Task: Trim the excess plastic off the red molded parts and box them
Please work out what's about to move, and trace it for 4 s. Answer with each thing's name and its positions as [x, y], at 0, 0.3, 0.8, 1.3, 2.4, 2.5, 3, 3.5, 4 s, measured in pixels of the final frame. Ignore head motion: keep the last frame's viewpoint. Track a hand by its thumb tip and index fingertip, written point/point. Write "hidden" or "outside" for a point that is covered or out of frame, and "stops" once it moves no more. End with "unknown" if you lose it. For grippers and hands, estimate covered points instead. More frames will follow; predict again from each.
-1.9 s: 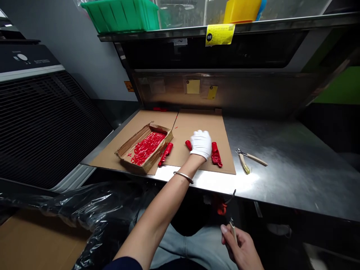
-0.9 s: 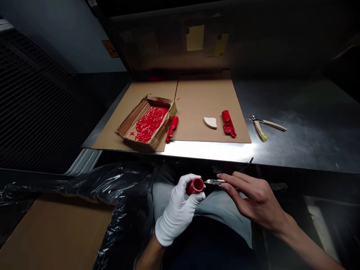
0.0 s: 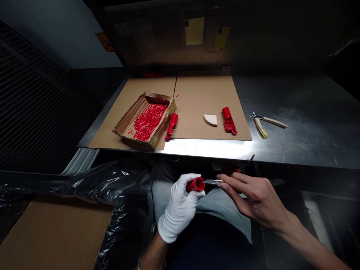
wood-handled trimming knife: [216, 182] [215, 184] [217, 178] [214, 173] [210, 182] [210, 182] [208, 184] [207, 183] [212, 183]
left hand: [201, 188]/[199, 178] [200, 186]/[196, 177] [200, 185]/[196, 177] [199, 184]/[194, 175] [194, 195]/[200, 187] [193, 195]/[200, 187] [190, 192]/[198, 186] [190, 187]/[197, 181] [193, 189]/[197, 180]
right hand: [225, 187]/[217, 177] [222, 190]/[214, 178] [208, 185]/[214, 193] [205, 175]/[205, 183] [220, 186]/[210, 173] [219, 186]/[210, 174] [218, 189]/[209, 177] [217, 188]/[209, 175] [221, 188]/[211, 180]

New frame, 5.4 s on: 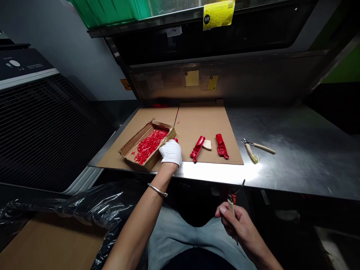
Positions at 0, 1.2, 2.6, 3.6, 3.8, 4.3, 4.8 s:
red molded plastic part: [175, 141] [189, 210] [184, 205] [191, 209] [184, 203] [187, 208] [188, 210]
wood-handled trimming knife: [232, 211] [211, 203] [204, 206] [205, 204] [212, 202] [209, 203] [206, 204]
left hand: [177, 145]/[172, 144] [189, 216]/[196, 204] [193, 208]/[185, 201] [189, 210]/[191, 205] [187, 208]/[188, 193] [190, 211]/[195, 206] [188, 214]/[195, 208]
right hand: [221, 207]/[218, 219] [218, 209]/[211, 195] [208, 211]/[204, 198] [191, 207]/[194, 219] [201, 206]/[201, 213] [215, 206]/[211, 196] [212, 207]/[208, 197]

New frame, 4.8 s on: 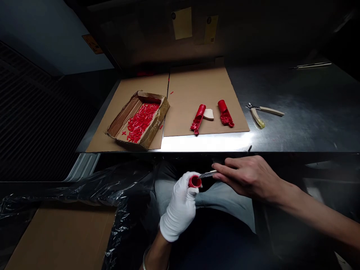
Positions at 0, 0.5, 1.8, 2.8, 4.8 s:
red molded plastic part: [195, 182] [193, 181] [160, 211] [120, 220] [111, 210]
wood-handled trimming knife: [210, 174] [210, 176] [172, 127] stops
cream wedge-shaped sponge: [209, 114] [209, 114] [206, 114] [150, 227] [204, 130]
left hand: [194, 185]/[201, 179] [196, 182]/[199, 175] [164, 175]/[173, 177] [137, 185]/[143, 183] [113, 204]/[109, 209]
right hand: [219, 176]/[214, 168] [218, 179]/[213, 171] [207, 118]/[208, 113] [164, 226]/[141, 222] [199, 133]/[205, 135]

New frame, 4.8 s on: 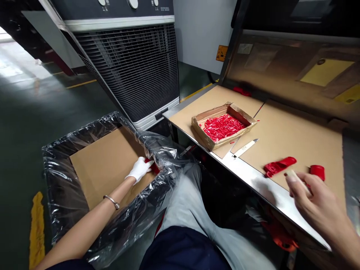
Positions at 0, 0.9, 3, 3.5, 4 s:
red molded plastic part: [280, 166] [232, 185] hidden [139, 166] [152, 171]
red molded plastic part: [317, 173] [317, 173] [317, 173] [317, 173] [321, 180]
cream wedge-shaped sponge: [295, 179] [272, 207] [225, 194] [345, 199] [318, 194]
left hand: [154, 162]/[149, 163] [221, 179]/[226, 165] unknown
right hand: [287, 178]/[286, 183] [267, 209]/[246, 205] [219, 218]/[211, 203] [338, 200]/[336, 203] [309, 190]/[316, 189]

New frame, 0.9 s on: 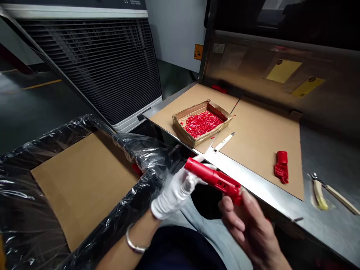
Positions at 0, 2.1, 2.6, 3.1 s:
red molded plastic part: [214, 178] hidden [118, 172] [135, 176]
cream wedge-shaped sponge: [243, 194] [201, 189] [301, 178] [283, 176]
right hand: [239, 197]/[222, 195] [198, 213]/[187, 200] [295, 179]/[295, 182] [276, 174]/[282, 172]

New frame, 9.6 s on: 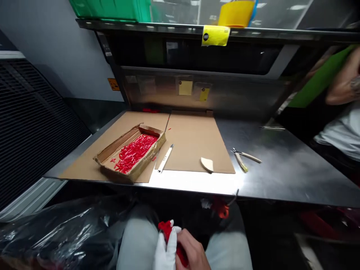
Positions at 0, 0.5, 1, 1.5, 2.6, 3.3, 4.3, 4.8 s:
red molded plastic part: [172, 238] [168, 244] [158, 269] outside outside outside [142, 234] [119, 210]
cream-handled cutting pliers: [244, 157] [242, 158] [184, 241] outside outside outside [158, 237] [138, 206]
right hand: [173, 247]/[172, 240] [239, 161]/[246, 157] [180, 258]/[180, 229] outside/[170, 255] outside/[166, 264] outside/[166, 253] [162, 238]/[173, 223] [142, 208]/[153, 195]

